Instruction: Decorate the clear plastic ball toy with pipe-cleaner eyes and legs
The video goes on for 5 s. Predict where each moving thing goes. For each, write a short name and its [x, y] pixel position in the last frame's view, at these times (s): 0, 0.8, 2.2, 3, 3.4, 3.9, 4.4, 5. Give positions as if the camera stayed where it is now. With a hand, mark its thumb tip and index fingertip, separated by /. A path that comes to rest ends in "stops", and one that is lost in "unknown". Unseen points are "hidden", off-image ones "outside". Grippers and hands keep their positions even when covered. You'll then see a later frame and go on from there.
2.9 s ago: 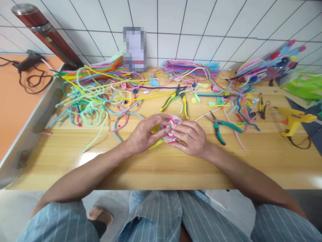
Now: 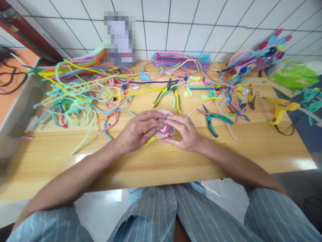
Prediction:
clear plastic ball toy with yellow ears and pink eyes: [164, 125] [166, 128] [168, 114] [167, 114] [167, 115] [168, 119] stops
left hand: [160, 129]/[165, 127] [162, 135]/[159, 120] [170, 123]/[163, 108] [168, 124]/[163, 108] [170, 126]/[162, 109] [173, 132]/[159, 113] stops
right hand: [163, 141]/[163, 122] [165, 143]/[171, 115] [164, 131]/[176, 104] [162, 133]/[176, 105] [169, 130]/[176, 108] [175, 126]/[178, 108] [176, 127]/[179, 112] [175, 127]/[180, 113]

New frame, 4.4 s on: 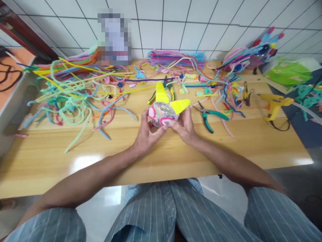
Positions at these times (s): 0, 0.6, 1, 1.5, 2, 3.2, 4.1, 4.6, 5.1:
left hand: [169, 126]/[155, 107] [168, 125]/[156, 108] [169, 125]/[157, 108] [165, 119]/[155, 107] [165, 119]/[155, 110] [166, 123]/[157, 108] [168, 125]/[156, 109] stops
right hand: [170, 121]/[174, 107] [169, 121]/[175, 108] [170, 120]/[175, 108] [168, 121]/[172, 106] [161, 126]/[170, 103] [167, 125]/[171, 105] stops

